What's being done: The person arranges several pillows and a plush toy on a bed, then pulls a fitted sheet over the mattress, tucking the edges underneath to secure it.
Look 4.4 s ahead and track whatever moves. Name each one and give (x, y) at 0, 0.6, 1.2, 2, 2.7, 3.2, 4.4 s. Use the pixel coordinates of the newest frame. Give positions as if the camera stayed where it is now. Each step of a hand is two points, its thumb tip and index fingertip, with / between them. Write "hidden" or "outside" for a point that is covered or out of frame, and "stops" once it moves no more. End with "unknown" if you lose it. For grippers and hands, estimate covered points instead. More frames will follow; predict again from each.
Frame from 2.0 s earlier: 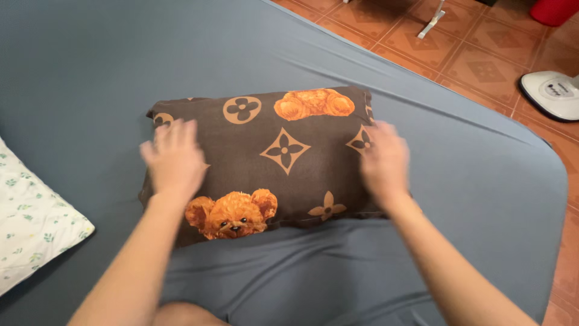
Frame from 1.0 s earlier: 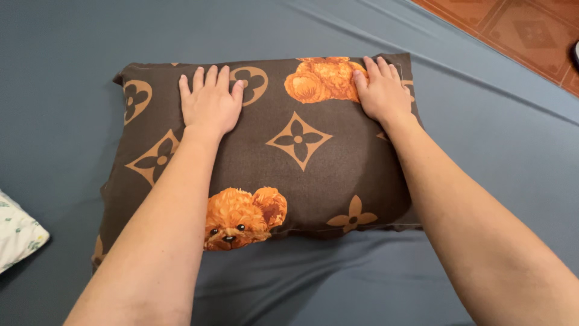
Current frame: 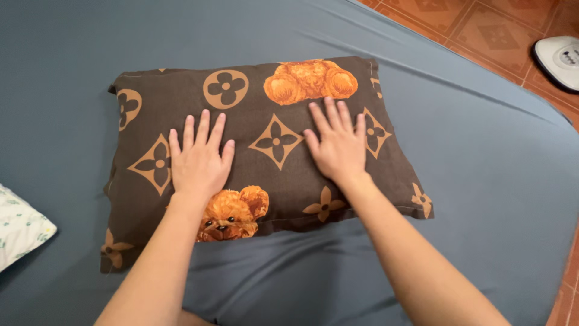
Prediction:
brown teddy bear print pillow: (261, 154) (259, 152) (259, 151) (257, 151) (262, 149) (263, 150) (269, 141)
left hand: (231, 143)/(221, 114) (220, 144)/(208, 117) (222, 145)/(211, 118) (229, 103)/(220, 80) (263, 131)/(257, 103) (240, 137)/(231, 109) (242, 135)/(233, 107)
right hand: (307, 132)/(315, 103) (330, 120)/(342, 94) (297, 93)/(305, 71) (314, 96)/(323, 73) (291, 129)/(291, 101) (317, 128)/(329, 99) (316, 92)/(328, 69)

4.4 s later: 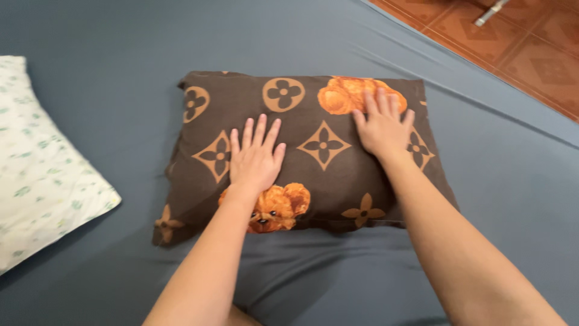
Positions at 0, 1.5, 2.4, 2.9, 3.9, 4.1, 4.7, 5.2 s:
brown teddy bear print pillow: (305, 154) (316, 145) (300, 152) (297, 143) (301, 154) (302, 154) (309, 153) (307, 147)
left hand: (282, 146)/(277, 120) (293, 214)/(243, 203) (235, 168)/(214, 163) (236, 155)/(214, 160) (234, 178)/(229, 190) (238, 179)/(225, 185) (258, 188)/(235, 177) (226, 183)/(226, 178)
right hand: (355, 112)/(369, 91) (354, 156)/(380, 170) (354, 126)/(374, 124) (353, 155)/(352, 157) (354, 163)/(366, 167) (355, 162)/(363, 168) (350, 176)/(352, 176) (373, 165)/(371, 167)

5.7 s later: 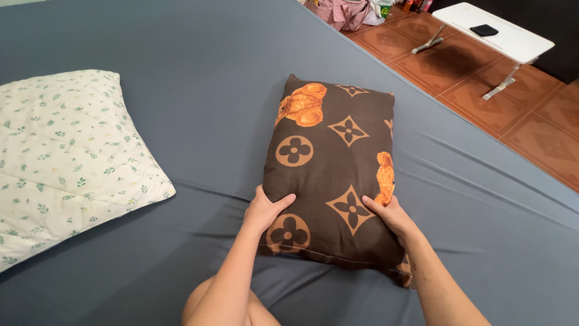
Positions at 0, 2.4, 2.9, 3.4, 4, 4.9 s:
brown teddy bear print pillow: (332, 170) (106, 199) (13, 201) outside outside outside
right hand: (364, 197)/(370, 196) (138, 140)/(144, 148) (84, 171)/(76, 139) (61, 178)/(46, 148) (79, 161)/(100, 117) (86, 186)/(68, 154)

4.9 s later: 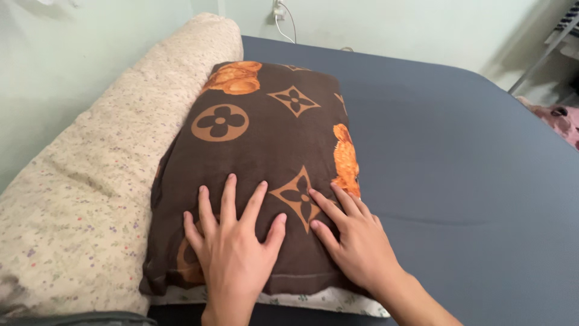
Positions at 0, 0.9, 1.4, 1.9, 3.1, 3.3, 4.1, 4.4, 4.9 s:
brown teddy bear print pillow: (262, 168) (305, 171) stops
left hand: (281, 217)/(263, 185) outside/(292, 298) outside outside unknown
right hand: (315, 225)/(313, 189) (431, 323)/(421, 281) outside/(441, 306) outside/(434, 298) outside unknown

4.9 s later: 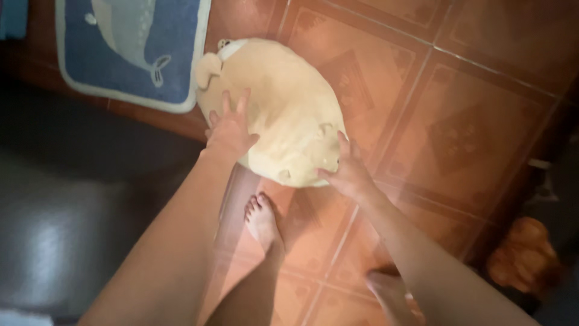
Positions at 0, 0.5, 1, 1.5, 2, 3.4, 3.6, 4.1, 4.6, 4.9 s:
round beige plush toy: (274, 110) (296, 129) outside hidden hidden hidden hidden hidden hidden hidden
left hand: (257, 138)/(248, 88) (291, 136)/(281, 123) outside unknown
right hand: (316, 170)/(343, 130) (346, 165)/(351, 139) outside unknown

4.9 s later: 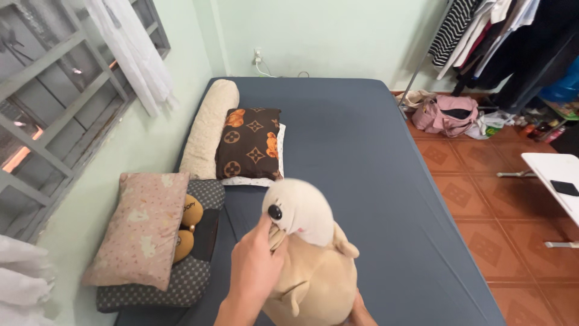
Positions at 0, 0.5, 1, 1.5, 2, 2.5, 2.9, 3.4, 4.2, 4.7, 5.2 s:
round beige plush toy: (306, 258) (276, 265) (304, 263) (309, 251) (304, 257) (309, 274) (295, 299) (269, 270) (250, 223) (244, 234) (244, 234)
left hand: (284, 237)/(277, 216) (295, 242)/(289, 227) (316, 243)/(307, 234) (326, 239)/(317, 211) (268, 303)/(255, 288) (281, 307)/(275, 285) (278, 306)/(267, 295) (257, 275)/(242, 270) (246, 256)/(247, 248) (290, 265)/(296, 254) (436, 307)/(439, 294)
right hand: (327, 324)/(343, 272) (323, 323)/(339, 276) (312, 297)/(325, 265) (328, 274)/(332, 255) (331, 275)/(325, 263) (334, 261)/(320, 264) (319, 291)/(317, 290) (282, 273)/(293, 258) (269, 257)/(268, 248) (322, 283)/(317, 263) (476, 325)/(467, 292)

